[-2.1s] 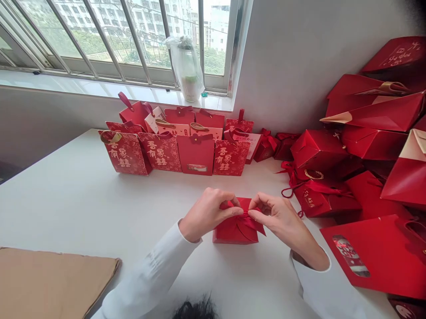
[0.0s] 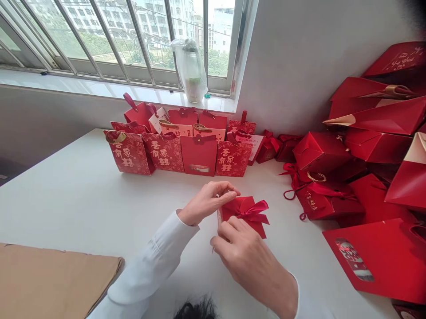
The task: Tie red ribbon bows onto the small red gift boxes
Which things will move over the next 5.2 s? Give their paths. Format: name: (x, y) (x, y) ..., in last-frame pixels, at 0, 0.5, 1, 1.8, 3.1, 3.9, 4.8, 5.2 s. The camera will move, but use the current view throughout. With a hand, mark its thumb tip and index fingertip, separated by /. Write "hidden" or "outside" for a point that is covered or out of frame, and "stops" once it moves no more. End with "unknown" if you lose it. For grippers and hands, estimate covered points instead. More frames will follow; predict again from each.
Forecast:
small red gift box with ribbon bow: (244, 217) (243, 223) (242, 229) (245, 232) (246, 234) (245, 225) (240, 229) (240, 230)
left hand: (240, 193)/(240, 199) (254, 212)/(246, 214) (249, 223)/(244, 225) (250, 205)/(247, 214) (236, 224)/(218, 227) (242, 199)/(227, 205) (248, 219)/(238, 219) (252, 215)/(239, 222)
right hand: (225, 242)/(221, 257) (258, 201)/(268, 212) (257, 211)/(277, 223) (257, 216)/(274, 230) (249, 223)/(260, 236) (257, 204)/(260, 212) (257, 200)/(259, 213) (262, 201)/(270, 217)

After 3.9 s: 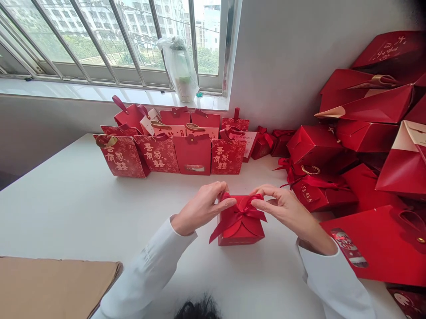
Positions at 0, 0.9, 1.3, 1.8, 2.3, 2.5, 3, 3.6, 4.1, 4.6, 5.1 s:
small red gift box with ribbon bow: (240, 222) (236, 226) (235, 227) (238, 229) (230, 225) (229, 226) (229, 228) (229, 222) stops
left hand: (236, 196)/(222, 203) (244, 216)/(234, 216) (247, 211)/(235, 219) (239, 206)/(231, 219) (226, 187)/(220, 195) (216, 202)/(205, 204) (212, 225)/(192, 230) (211, 235)/(194, 241) (218, 197)/(222, 189) (214, 194)/(222, 195) (212, 192)/(218, 193)
right hand: (252, 200)/(255, 208) (252, 196)/(254, 209) (256, 197)/(265, 212) (247, 241)/(266, 251) (250, 280)/(269, 294) (246, 208)/(246, 218) (223, 202)/(229, 211) (227, 193)/(233, 201) (248, 206)/(242, 199) (249, 201)/(245, 208) (253, 201)/(247, 204)

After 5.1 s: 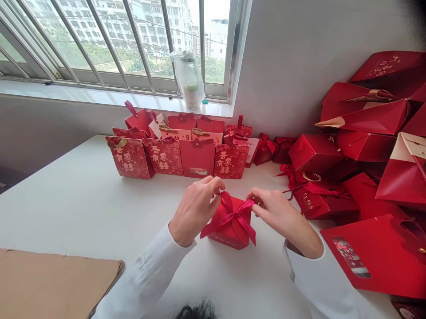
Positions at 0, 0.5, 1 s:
left hand: (215, 194)/(221, 196) (211, 188)/(213, 195) (229, 218)/(233, 207)
right hand: (255, 205)/(249, 208) (250, 203)/(239, 205) (269, 197)/(251, 196)

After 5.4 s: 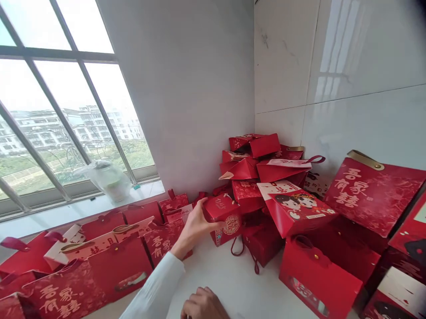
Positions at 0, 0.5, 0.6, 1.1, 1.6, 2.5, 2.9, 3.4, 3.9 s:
red gift box with gold rope handles: (223, 218) (190, 285) (188, 282) (194, 313) (198, 314) (193, 311) (197, 316) (186, 310) (186, 305)
left hand: (224, 220)/(209, 195) (182, 304)/(170, 262) (181, 309)/(167, 265) outside/(172, 277) outside/(175, 286) (151, 264)/(158, 247) (155, 297)/(150, 301) (168, 313)/(163, 314) (175, 270)/(168, 279)

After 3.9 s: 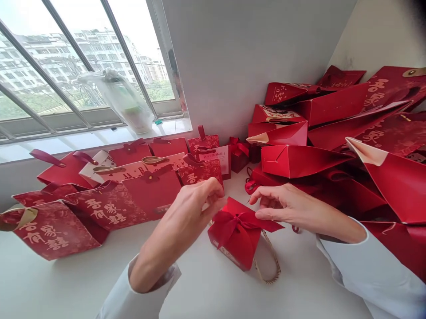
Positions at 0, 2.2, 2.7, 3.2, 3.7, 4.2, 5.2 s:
red gift box with gold rope handles: (237, 233) (235, 240) (222, 265) (222, 268) (231, 242) (235, 238) (229, 240)
right hand: (257, 212)/(253, 209) (253, 189)/(253, 192) (255, 189)/(250, 193) (250, 226)/(226, 230) (243, 213)/(234, 220) (250, 216)/(264, 226) (236, 212)/(233, 207)

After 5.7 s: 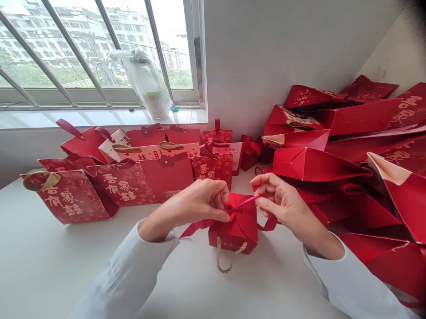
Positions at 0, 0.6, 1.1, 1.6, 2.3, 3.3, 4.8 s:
red gift box with gold rope handles: (234, 225) (231, 228) (233, 225) (232, 224) (235, 227) (243, 222) (243, 223)
left hand: (232, 220)/(221, 210) (232, 223)/(223, 216) (229, 220)/(217, 214) (227, 217)/(219, 215) (228, 224)/(215, 225) (236, 228)/(218, 218) (249, 218)/(255, 215)
right hand: (257, 198)/(253, 187) (244, 201)/(241, 193) (255, 201)/(246, 190) (256, 198)/(248, 186) (246, 209)/(258, 222) (250, 202)/(258, 211) (251, 203)/(258, 210)

